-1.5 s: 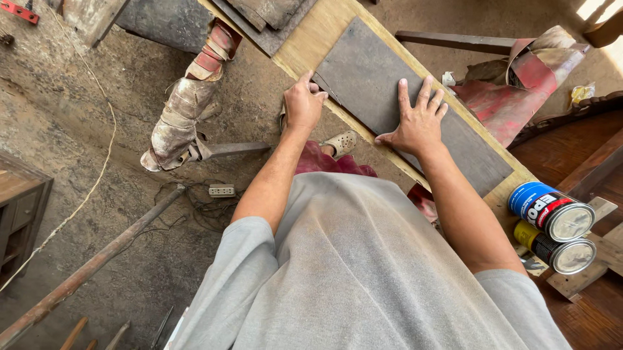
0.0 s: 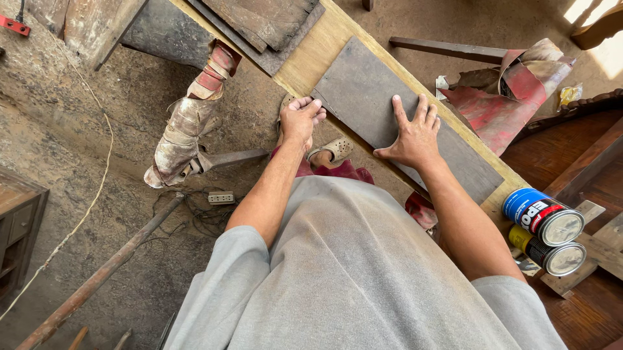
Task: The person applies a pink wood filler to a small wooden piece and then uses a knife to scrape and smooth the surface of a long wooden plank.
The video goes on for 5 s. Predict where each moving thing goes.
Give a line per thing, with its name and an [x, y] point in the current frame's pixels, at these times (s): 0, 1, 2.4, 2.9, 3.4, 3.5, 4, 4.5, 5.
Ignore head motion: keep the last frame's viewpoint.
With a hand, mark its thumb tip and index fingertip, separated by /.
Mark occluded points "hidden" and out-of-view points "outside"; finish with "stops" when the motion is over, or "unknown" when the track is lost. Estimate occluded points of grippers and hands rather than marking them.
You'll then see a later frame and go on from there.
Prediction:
dark plank with white scuffs: [404, 122] [403, 140] [411, 143] [420, 148] [415, 148] [412, 146] [407, 151] [416, 147] [423, 137]
left hand: [318, 101]/[315, 99] [318, 120]/[324, 94] [358, 83]/[371, 52] [359, 83]/[368, 53] [365, 83]/[375, 52] [366, 81]/[376, 50] [353, 88]/[356, 56] [335, 95]/[339, 66] outside
right hand: [376, 158]/[396, 98] [395, 177]/[391, 113] [444, 150]/[449, 136] [448, 144]/[458, 134] [452, 152]/[473, 140] [460, 175]/[489, 170] [460, 214]/[486, 224] [468, 206]/[487, 211] [364, 80]/[382, 63]

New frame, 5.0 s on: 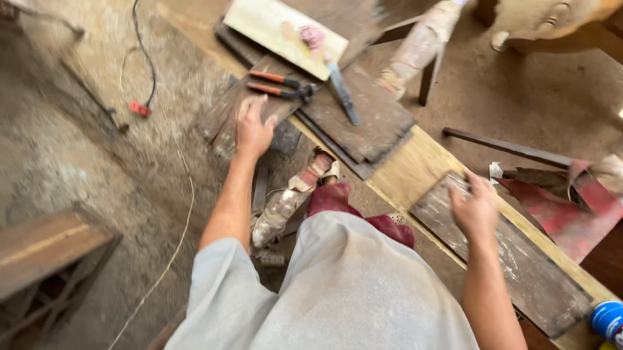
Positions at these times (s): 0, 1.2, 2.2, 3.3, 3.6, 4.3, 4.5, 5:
cracked brown plank with notched end: [277, 83] [277, 83] [214, 39] [194, 25] [194, 25] [209, 16] [258, 23] [359, 75]
pale small board with pink filler: [285, 35] [285, 35] [178, 17] [161, 10] [161, 10] [146, 13] [173, 6] [187, 24]
dark metal knife blade: [343, 93] [399, 119] outside outside outside [290, 56] [341, 56] [456, 121]
orange-handled pincers: [285, 87] [285, 87] [223, 42] [252, 19] outside stops
stack of dark weathered boards: [326, 97] [326, 97] outside [229, 9] stops
left hand: [274, 119]/[265, 96] [232, 35]/[210, 10] [167, 75]/[145, 75] [226, 59]/[216, 51] [185, 57]/[141, 8] [178, 55]/[109, 22] [193, 63]/[134, 22] outside
right hand: [449, 186]/[465, 173] [386, 124]/[392, 125] outside [273, 20]/[277, 13] outside [271, 78]/[280, 69] [321, 83]/[326, 72] [428, 147]/[433, 132]

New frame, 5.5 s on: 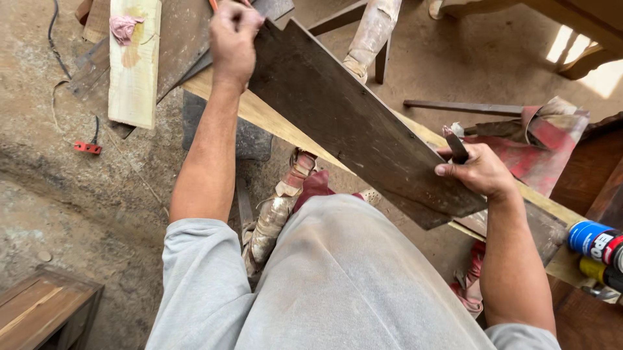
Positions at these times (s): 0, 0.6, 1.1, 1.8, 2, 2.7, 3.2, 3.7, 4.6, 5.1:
dark plank with white scuffs: [521, 224] [521, 224] [521, 224] [521, 224] [521, 224] [521, 224] [521, 224] [521, 224] [511, 210] [500, 209]
cracked brown plank with notched end: [365, 126] [316, 136] [296, 123] [314, 124] [318, 124] [320, 123] [309, 115] [328, 115] [338, 116] [335, 115]
dark metal knife blade: [456, 148] [404, 124] [477, 157] [439, 185] [429, 182] [415, 172] [417, 182] [459, 199] stops
left hand: [250, 14]/[249, 13] [296, 162]/[295, 159] [285, 139]/[284, 133] [293, 134]/[296, 132] [293, 132]/[293, 132] [298, 130]/[295, 137] [296, 129]/[288, 144] [346, 168]/[392, 130] [353, 165]/[402, 138] [350, 163]/[400, 142]
right hand: [437, 170]/[439, 154] [399, 155]/[394, 134] [454, 172]/[457, 165] [425, 195]/[431, 185] [416, 194]/[423, 184] [399, 185]/[409, 189] [404, 190]/[409, 188] [444, 208]/[463, 198] stops

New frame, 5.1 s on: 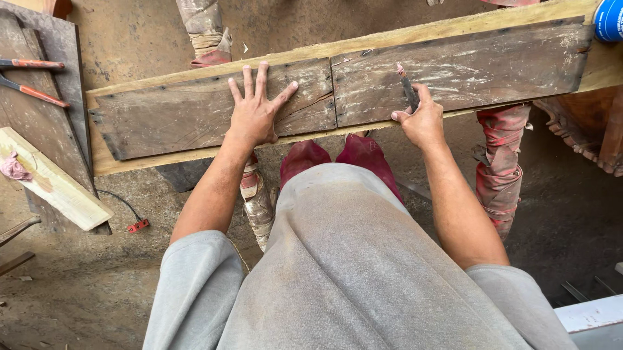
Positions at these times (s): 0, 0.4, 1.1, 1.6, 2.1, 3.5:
cracked brown plank with notched end: [214, 109] [216, 108] [213, 110] [212, 112] [204, 128] [128, 189]
pale small board with pink filler: [52, 179] [52, 179] [52, 179] [52, 179] [52, 179] [83, 173]
dark metal knife blade: [409, 89] [409, 89] [405, 88] [405, 91] [381, 103] [82, 156]
left hand: [269, 139]/[296, 83] [271, 136]/[297, 84] [315, 138]/[320, 73] [298, 148]/[307, 80] [240, 152]/[238, 94] [141, 215]/[72, 222]
right hand: [393, 115]/[409, 91] [393, 114]/[409, 90] [392, 114]/[409, 92] [391, 116]/[409, 93] [367, 125]/[376, 106] [103, 155]/[88, 154]

